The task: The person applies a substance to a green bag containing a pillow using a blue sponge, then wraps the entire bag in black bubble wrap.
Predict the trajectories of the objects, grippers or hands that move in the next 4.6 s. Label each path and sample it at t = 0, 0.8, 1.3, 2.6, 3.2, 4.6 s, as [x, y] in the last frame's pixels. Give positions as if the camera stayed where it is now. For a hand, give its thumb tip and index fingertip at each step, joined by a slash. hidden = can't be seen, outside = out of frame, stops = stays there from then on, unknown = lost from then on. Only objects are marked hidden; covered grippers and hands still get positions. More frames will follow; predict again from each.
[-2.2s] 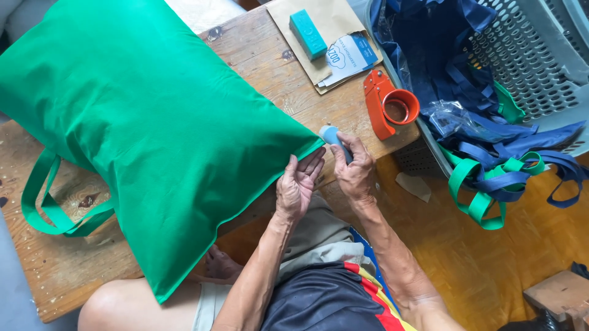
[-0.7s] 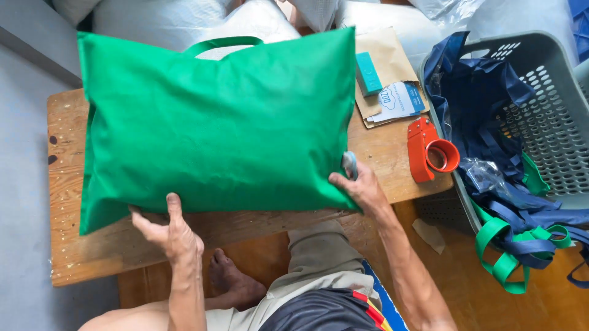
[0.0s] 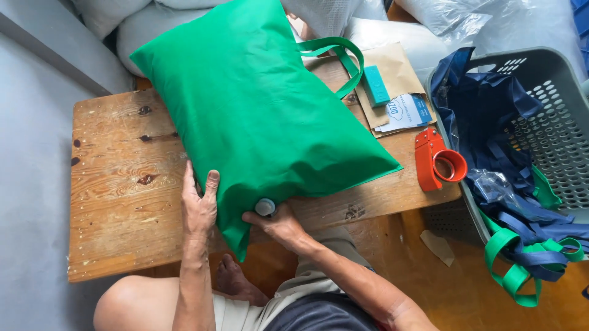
green bag containing a pillow: [258, 110] [272, 128] [268, 131] [269, 131] [262, 138] [259, 133]
blue sponge applicator: [266, 209] [239, 237] [219, 254] [245, 231] [278, 210] [295, 204]
left hand: [214, 166]/[188, 155] [220, 242]/[225, 245] [215, 249]/[218, 251] [227, 238]/[237, 226] [236, 222]/[250, 211] [264, 210]/[276, 200]
right hand: [232, 214]/[250, 218] [235, 245]/[228, 234] [223, 260]/[216, 252] [248, 237]/[243, 228] [275, 215]/[275, 206] [293, 210]/[294, 200]

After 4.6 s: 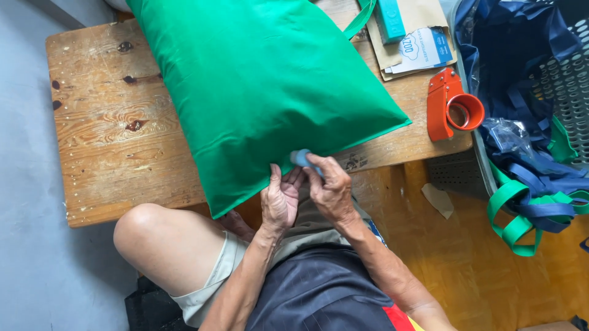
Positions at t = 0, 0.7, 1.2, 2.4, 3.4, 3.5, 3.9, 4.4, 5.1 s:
green bag containing a pillow: [267, 83] [263, 85] [260, 83] [257, 68] [261, 64] [261, 64] [266, 61] [261, 70] [170, 69]
blue sponge applicator: [306, 161] [298, 171] [309, 164] [374, 156] [425, 156] [414, 158] [426, 79] [428, 53] [428, 53]
left hand: [273, 168]/[285, 157] [275, 166]/[286, 162] [278, 165]/[295, 158] [334, 154]/[354, 154] [358, 152]/[371, 141] [360, 155]/[374, 144] [374, 182]/[376, 190] [212, 123]/[180, 99] [271, 211]/[280, 192]
right hand: [305, 167]/[306, 157] [296, 180]/[295, 168] [305, 174]/[305, 162] [356, 167]/[361, 154] [407, 162]/[412, 152] [397, 165]/[402, 154] [414, 96]/[425, 72] [380, 66]/[384, 65] [193, 225]/[146, 124]

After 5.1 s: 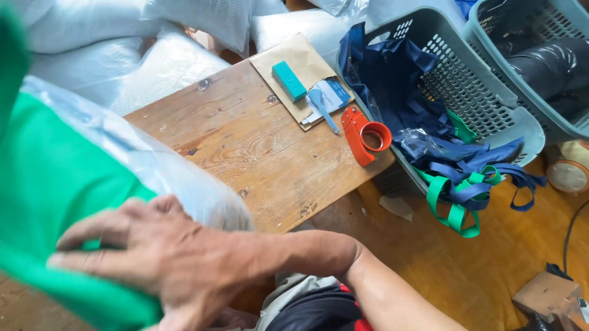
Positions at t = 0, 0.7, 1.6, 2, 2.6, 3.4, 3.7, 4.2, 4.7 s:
green bag containing a pillow: [87, 188] [117, 193] [169, 178] [163, 180] [179, 160] [168, 181] [166, 185] [170, 171] [162, 163]
left hand: [233, 286]/[239, 261] [166, 269]/[147, 232] [156, 273]/[93, 267] [97, 271]/[76, 261] [140, 229]/[111, 210] [109, 213]/[104, 216] [119, 175]/[85, 154] [158, 168]/[124, 146] [156, 169]/[120, 148]
right hand: outside/[55, 263] [270, 148]/[269, 146] [245, 125]/[245, 127] [245, 163]/[249, 138] [277, 144]/[271, 132] [242, 185]/[243, 141] [186, 213]/[181, 153] [179, 196]/[172, 140] [180, 190]/[176, 137]

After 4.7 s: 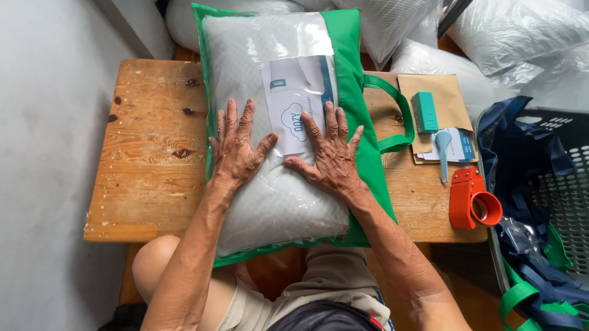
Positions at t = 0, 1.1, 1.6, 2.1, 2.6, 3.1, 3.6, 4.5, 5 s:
green bag containing a pillow: [287, 133] hidden hidden [246, 157] [269, 202] stops
black bubble wrap sheet: hidden outside outside outside hidden [173, 239] [201, 190] [198, 201] [206, 201]
left hand: [277, 135]/[253, 102] outside outside outside outside [160, 152]/[92, 118] [250, 184]/[241, 169] [232, 201]/[208, 170] [179, 166]/[184, 149]

